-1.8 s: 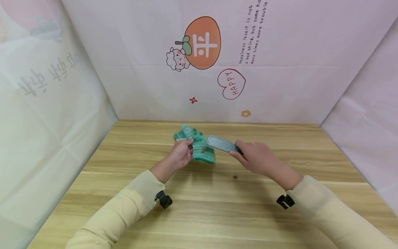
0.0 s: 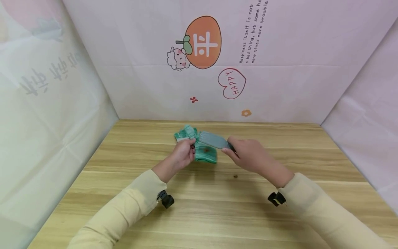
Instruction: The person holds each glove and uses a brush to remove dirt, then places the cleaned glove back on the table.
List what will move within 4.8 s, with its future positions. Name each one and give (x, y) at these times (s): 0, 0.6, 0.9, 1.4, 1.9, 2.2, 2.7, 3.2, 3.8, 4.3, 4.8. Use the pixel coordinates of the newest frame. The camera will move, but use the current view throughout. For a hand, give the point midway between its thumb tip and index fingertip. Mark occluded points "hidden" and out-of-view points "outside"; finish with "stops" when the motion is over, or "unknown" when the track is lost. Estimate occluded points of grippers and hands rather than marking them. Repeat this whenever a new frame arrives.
gray-blue cleaning brush: (220, 142) (216, 149) (223, 149) (226, 144) (213, 146) (217, 149) (228, 151) (220, 143) (218, 149) (224, 151) (228, 151)
right hand: (232, 151) (229, 157) (235, 157) (238, 154) (226, 153) (230, 157) (240, 159) (233, 152) (231, 156) (237, 158) (241, 159)

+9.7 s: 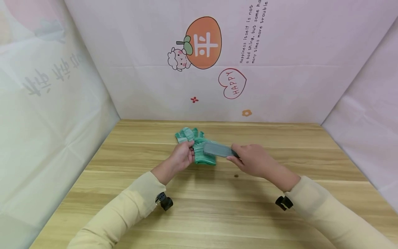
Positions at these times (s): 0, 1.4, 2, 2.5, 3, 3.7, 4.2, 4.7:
green knit glove: (201, 149) (200, 148) (200, 147) (201, 146) (205, 144) (223, 140) (235, 136) (243, 132)
gray-blue cleaning brush: (223, 151) (237, 153) (239, 153) (243, 152) (251, 151) (260, 155) (268, 160) (270, 160)
left hand: (197, 142) (197, 142) (197, 140) (198, 140) (201, 138) (219, 131) (232, 127) (242, 124)
right hand: (237, 159) (250, 160) (252, 160) (256, 160) (263, 159) (272, 163) (280, 169) (283, 169)

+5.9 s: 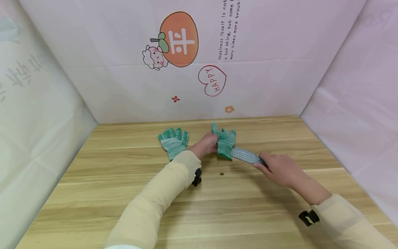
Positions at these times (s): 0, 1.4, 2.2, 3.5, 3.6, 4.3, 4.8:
gray-blue cleaning brush: (251, 158) (250, 158) (247, 157) (253, 141) (255, 140) (264, 141) (266, 147)
left hand: (224, 137) (221, 145) (216, 145) (194, 138) (192, 138) (177, 138) (172, 141)
right hand: (263, 166) (262, 167) (259, 165) (264, 149) (265, 147) (273, 149) (273, 152)

